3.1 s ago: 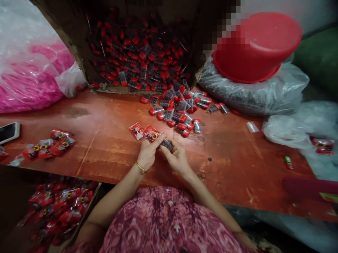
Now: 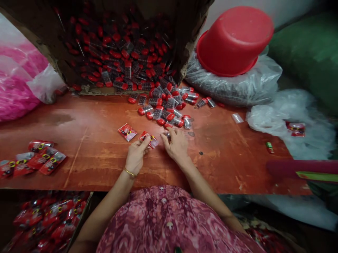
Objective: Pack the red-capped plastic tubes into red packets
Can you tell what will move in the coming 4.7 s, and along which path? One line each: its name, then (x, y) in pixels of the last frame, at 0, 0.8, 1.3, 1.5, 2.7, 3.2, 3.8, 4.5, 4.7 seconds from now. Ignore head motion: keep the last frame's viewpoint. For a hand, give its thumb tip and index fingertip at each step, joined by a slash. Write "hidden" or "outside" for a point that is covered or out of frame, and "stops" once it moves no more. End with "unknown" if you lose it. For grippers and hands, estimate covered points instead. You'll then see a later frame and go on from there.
red printed packet: (149, 140) (154, 139) (153, 138) (156, 136) (152, 130) (150, 133) (152, 134) (152, 135) (154, 136)
red-capped plastic tube: (168, 134) (174, 150) (168, 148) (169, 145) (162, 141) (161, 144) (160, 144) (164, 145) (165, 149)
left hand: (153, 137)/(152, 139) (157, 136)/(157, 140) (160, 140)/(158, 140) (165, 143)/(162, 140) (160, 137)/(165, 141) (167, 138)/(166, 139) (167, 140)/(164, 143) (157, 133)/(162, 137) (150, 124)/(154, 130)
right hand: (163, 136)/(164, 136) (173, 154)/(172, 149) (165, 151)/(165, 147) (165, 147)/(167, 143) (162, 147)/(162, 146) (160, 149)/(158, 146) (158, 149)/(157, 145) (164, 148)/(163, 148) (167, 151)/(166, 152)

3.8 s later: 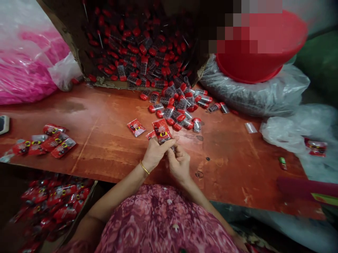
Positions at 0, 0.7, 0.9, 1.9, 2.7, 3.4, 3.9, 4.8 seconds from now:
red printed packet: (162, 131) (162, 132) (164, 134) (165, 136) (169, 126) (164, 126) (170, 145) (165, 131)
red-capped plastic tube: (169, 142) (173, 144) (173, 148) (181, 144) (181, 144) (184, 138) (193, 133) (192, 136)
left hand: (177, 139)/(173, 142) (168, 130)/(171, 135) (161, 121)/(164, 127) (170, 129)/(172, 130) (181, 127)/(176, 129) (172, 123)/(170, 124) (174, 151)/(175, 147) (168, 132)/(165, 134)
right hand: (166, 147)/(165, 143) (172, 147)/(171, 147) (174, 151)/(173, 151) (183, 150)/(182, 146) (183, 151)/(182, 147) (181, 144)/(181, 143) (177, 146)/(175, 146) (191, 134)/(183, 128)

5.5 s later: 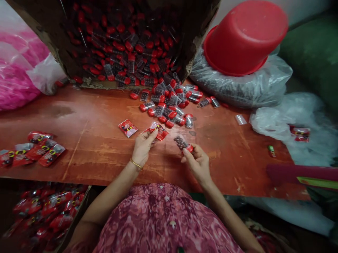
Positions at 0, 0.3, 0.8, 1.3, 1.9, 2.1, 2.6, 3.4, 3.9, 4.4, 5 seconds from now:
red printed packet: (158, 131) (160, 132) (159, 131) (161, 132) (162, 133) (162, 132) (160, 133) (66, 137) stops
red-capped plastic tube: (183, 144) (175, 145) (175, 145) (178, 145) (171, 146) (169, 141) (164, 137) hidden hidden hidden hidden
red printed packet: (145, 134) (145, 134) (145, 134) (145, 134) (145, 134) (145, 134) (145, 134) (145, 134) (145, 134) (155, 138) (160, 136)
red-capped plastic tube: (189, 121) (189, 121) (189, 121) (189, 121) (189, 121) (189, 121) (189, 121) (177, 131) stops
left hand: (161, 129)/(158, 134) (162, 130)/(159, 136) (161, 130)/(159, 136) (162, 131)/(160, 138) (164, 133)/(163, 136) (169, 135)/(165, 136) (169, 137)/(167, 139) (147, 136)/(144, 133) (150, 142)/(151, 139) (155, 140)/(157, 134) (161, 140)/(161, 140)
right hand: (184, 149)/(184, 148) (174, 150)/(176, 148) (174, 149)/(176, 148) (176, 150)/(178, 148) (169, 150)/(169, 148) (166, 146)/(167, 144) (166, 144)/(168, 140) (172, 140)/(178, 129) (171, 141)/(170, 135) (160, 140)/(157, 139) (165, 139)/(163, 147)

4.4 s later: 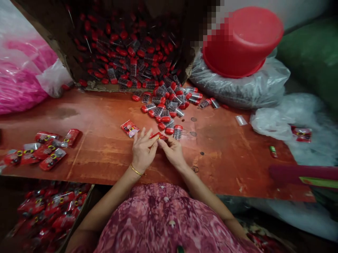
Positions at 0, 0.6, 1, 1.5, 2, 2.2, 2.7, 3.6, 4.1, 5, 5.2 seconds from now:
red printed packet: (156, 136) (161, 135) (159, 137) (157, 133) (162, 140) (158, 134) (157, 127) (154, 128) (145, 132) (63, 147) (63, 147)
red-capped plastic tube: (178, 131) (178, 131) (179, 129) (181, 145) (171, 149) (167, 145) (168, 141) (164, 138) hidden hidden hidden
red printed packet: hidden (148, 135) (148, 135) (148, 135) (148, 135) (148, 135) (148, 135) (148, 135) (150, 136) (152, 137) (158, 136)
left hand: (156, 140)/(158, 134) (163, 139)/(162, 140) (160, 134)/(158, 137) (157, 130)/(156, 134) (163, 136)/(162, 137) (166, 138)/(164, 137) (165, 135)/(164, 136) (166, 135)/(170, 138) (152, 132)/(155, 135) (154, 140)/(156, 137) (155, 139)/(157, 133)
right hand: (161, 140)/(158, 139) (167, 139)/(164, 146) (173, 135)/(172, 137) (183, 145)/(179, 142) (172, 148)/(169, 147) (170, 148)/(166, 145) (169, 143)/(166, 140) (165, 142)/(164, 142) (153, 141)/(161, 142) (165, 141)/(164, 137) (159, 138)/(157, 136)

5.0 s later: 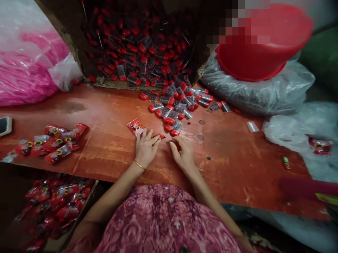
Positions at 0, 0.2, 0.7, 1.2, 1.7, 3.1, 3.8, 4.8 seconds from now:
red printed packet: (158, 138) (165, 137) (162, 139) (155, 136) (154, 135) (158, 137) (158, 131) (162, 138)
red-capped plastic tube: (176, 129) (176, 129) (176, 129) (174, 128) (178, 140) (173, 147) (168, 142) (176, 138)
red-capped plastic tube: (170, 126) (170, 126) (170, 126) (170, 126) (182, 132) stops
left hand: (159, 141)/(162, 137) (162, 140)/(164, 133) (165, 141)/(164, 145) (155, 132)/(153, 137) (152, 131)/(151, 134) (158, 136)/(159, 136) (159, 132)/(162, 138) (156, 140)/(157, 140)
right hand: (171, 142)/(170, 139) (165, 140)/(164, 137) (170, 141)/(168, 149) (168, 126)/(174, 120) (185, 140)/(176, 133) (172, 150)/(173, 147) (167, 145)/(167, 142) (164, 139)/(160, 137)

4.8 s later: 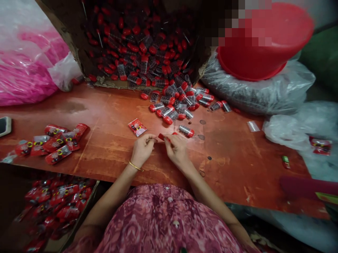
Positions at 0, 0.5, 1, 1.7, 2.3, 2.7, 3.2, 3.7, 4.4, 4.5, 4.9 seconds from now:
red printed packet: (163, 138) (168, 139) (162, 147) (156, 137) (161, 139) (160, 140) (153, 138) (156, 138) (88, 136) (86, 137) (86, 137)
red-capped plastic tube: (177, 136) (177, 136) (177, 136) (178, 139) (175, 152) (171, 149) (164, 147) hidden hidden hidden hidden
left hand: (157, 140)/(158, 139) (164, 141)/(164, 145) (162, 147)/(162, 149) (158, 136)/(156, 140) (161, 137)/(161, 141) (165, 142)/(163, 140) (164, 140)/(164, 141) (167, 141)/(168, 145) (85, 127)/(101, 124) (115, 124)/(119, 122) (141, 130)/(143, 127)
right hand: (165, 138)/(161, 137) (170, 138)/(169, 134) (167, 143)/(165, 152) (179, 140)/(183, 136) (179, 153)/(176, 149) (173, 149)/(171, 146) (165, 147)/(166, 144) (163, 148)/(168, 147) (171, 124)/(173, 113) (169, 125)/(168, 116) (172, 136)/(172, 125)

